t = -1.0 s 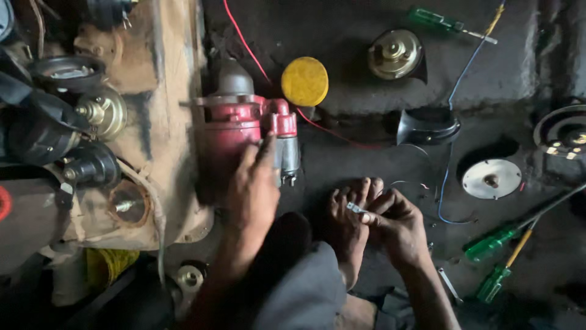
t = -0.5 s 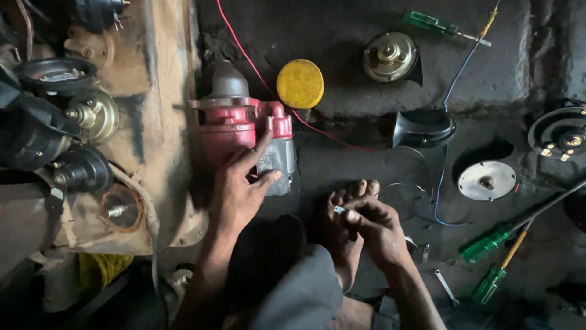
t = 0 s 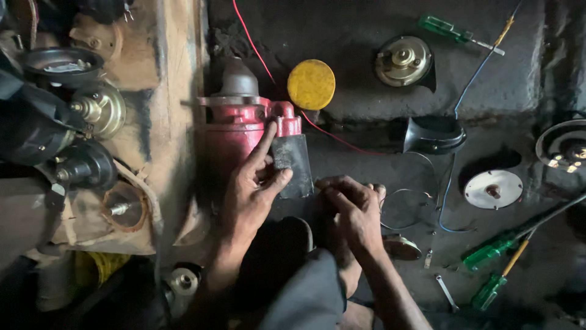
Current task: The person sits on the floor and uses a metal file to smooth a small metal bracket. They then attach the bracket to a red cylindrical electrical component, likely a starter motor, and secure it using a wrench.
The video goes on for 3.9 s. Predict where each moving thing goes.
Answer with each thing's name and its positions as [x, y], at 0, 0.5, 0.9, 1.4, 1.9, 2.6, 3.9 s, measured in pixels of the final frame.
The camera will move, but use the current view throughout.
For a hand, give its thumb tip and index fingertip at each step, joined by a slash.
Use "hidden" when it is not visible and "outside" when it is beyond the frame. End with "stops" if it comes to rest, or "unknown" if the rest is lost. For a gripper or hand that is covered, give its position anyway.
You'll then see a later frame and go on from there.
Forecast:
small silver metal bracket: [313, 186] [314, 185] [315, 185] [305, 166] [296, 168] [307, 172] hidden
left hand: [291, 175]/[271, 126] [293, 175]/[277, 141] [283, 169]/[274, 135] [292, 173]/[282, 125] [292, 175]/[288, 131] stops
right hand: [330, 191]/[322, 186] [317, 194]/[325, 190] [316, 208]/[318, 195] [313, 171]/[311, 166] [304, 169]/[310, 172] [317, 176]/[314, 180] [306, 169]/[303, 167]

